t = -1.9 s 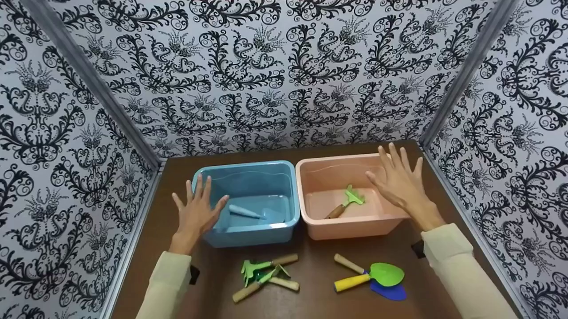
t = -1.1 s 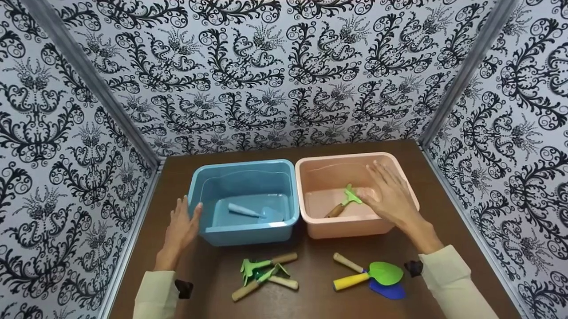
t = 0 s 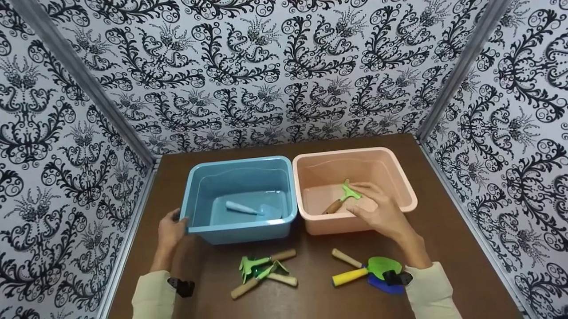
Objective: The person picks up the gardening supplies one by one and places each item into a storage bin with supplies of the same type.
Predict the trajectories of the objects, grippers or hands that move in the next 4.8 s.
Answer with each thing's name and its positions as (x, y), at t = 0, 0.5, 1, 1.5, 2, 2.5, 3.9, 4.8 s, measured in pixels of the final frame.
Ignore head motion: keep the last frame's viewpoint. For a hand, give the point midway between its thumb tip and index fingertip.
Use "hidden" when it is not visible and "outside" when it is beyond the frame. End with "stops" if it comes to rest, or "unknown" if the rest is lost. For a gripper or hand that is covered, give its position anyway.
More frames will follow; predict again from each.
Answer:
right hand: (349, 200) (350, 221) (348, 238) (348, 247) (348, 256) (346, 265) (347, 281) (349, 283)

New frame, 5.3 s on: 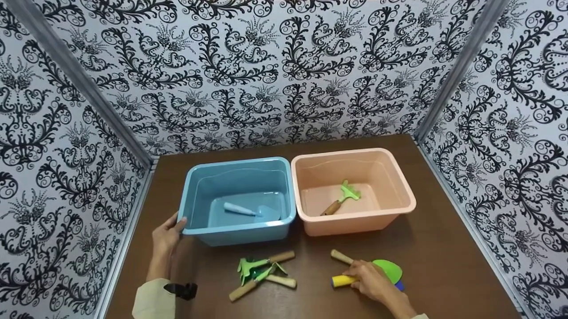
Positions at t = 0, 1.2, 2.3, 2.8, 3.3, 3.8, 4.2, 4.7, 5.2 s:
green trowel with yellow handle: (368, 275) (367, 262) (363, 254) (358, 245) (352, 236) (341, 229) (332, 224) (325, 221) (318, 215)
right hand: (348, 283) (345, 267) (338, 259) (333, 251) (328, 242) (317, 236) (306, 233) (300, 228) (296, 223)

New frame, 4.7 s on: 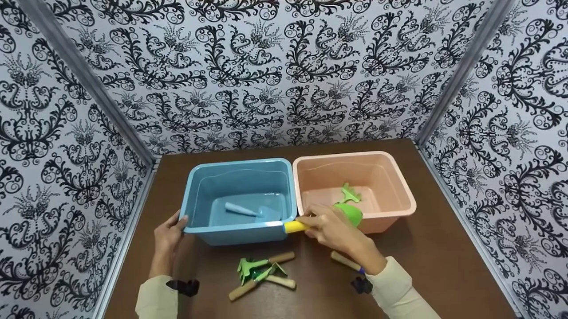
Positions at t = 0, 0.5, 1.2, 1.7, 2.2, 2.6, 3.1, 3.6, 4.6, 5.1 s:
green trowel with yellow handle: (326, 221) (320, 215) (312, 209) (303, 206) (291, 206) (282, 205) (270, 204) (263, 204) (254, 207) (255, 203)
right hand: (301, 228) (297, 223) (288, 219) (280, 216) (268, 217) (259, 216) (247, 214) (239, 213) (231, 214) (239, 208)

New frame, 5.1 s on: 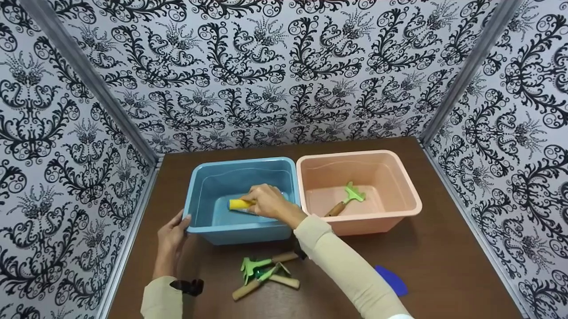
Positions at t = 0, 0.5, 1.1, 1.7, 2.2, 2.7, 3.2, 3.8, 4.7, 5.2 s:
green trowel with yellow handle: (258, 203) (262, 205) (268, 209) (268, 209) (255, 221) stops
right hand: (243, 207) (249, 203) (259, 207) (258, 207) (252, 205) (261, 200) (273, 202) (286, 202) (309, 225) (320, 237)

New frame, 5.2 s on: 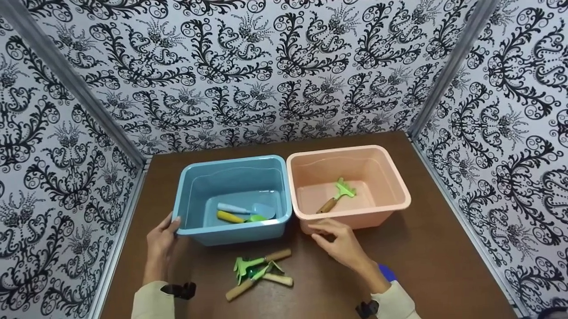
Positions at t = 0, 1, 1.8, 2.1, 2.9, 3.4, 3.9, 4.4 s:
right hand: (312, 234) (329, 247) (341, 250) (341, 252) (344, 259) (344, 262) (344, 261) (342, 256)

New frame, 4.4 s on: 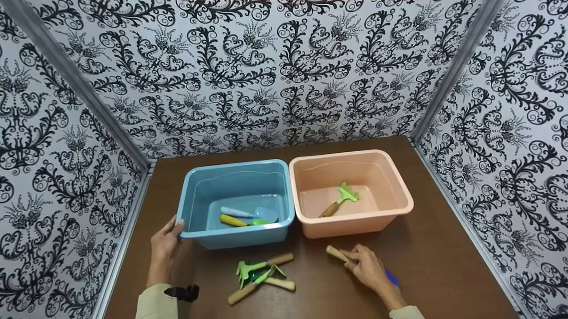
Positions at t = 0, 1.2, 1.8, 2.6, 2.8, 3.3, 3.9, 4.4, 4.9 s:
dark blue trowel with wooden handle: (363, 269) (355, 263) (350, 258) (341, 251) (336, 247) (328, 242) (319, 231) (311, 225) (305, 218)
right hand: (345, 261) (335, 255) (331, 252) (319, 244) (315, 242) (306, 236) (297, 227) (290, 221) (282, 215)

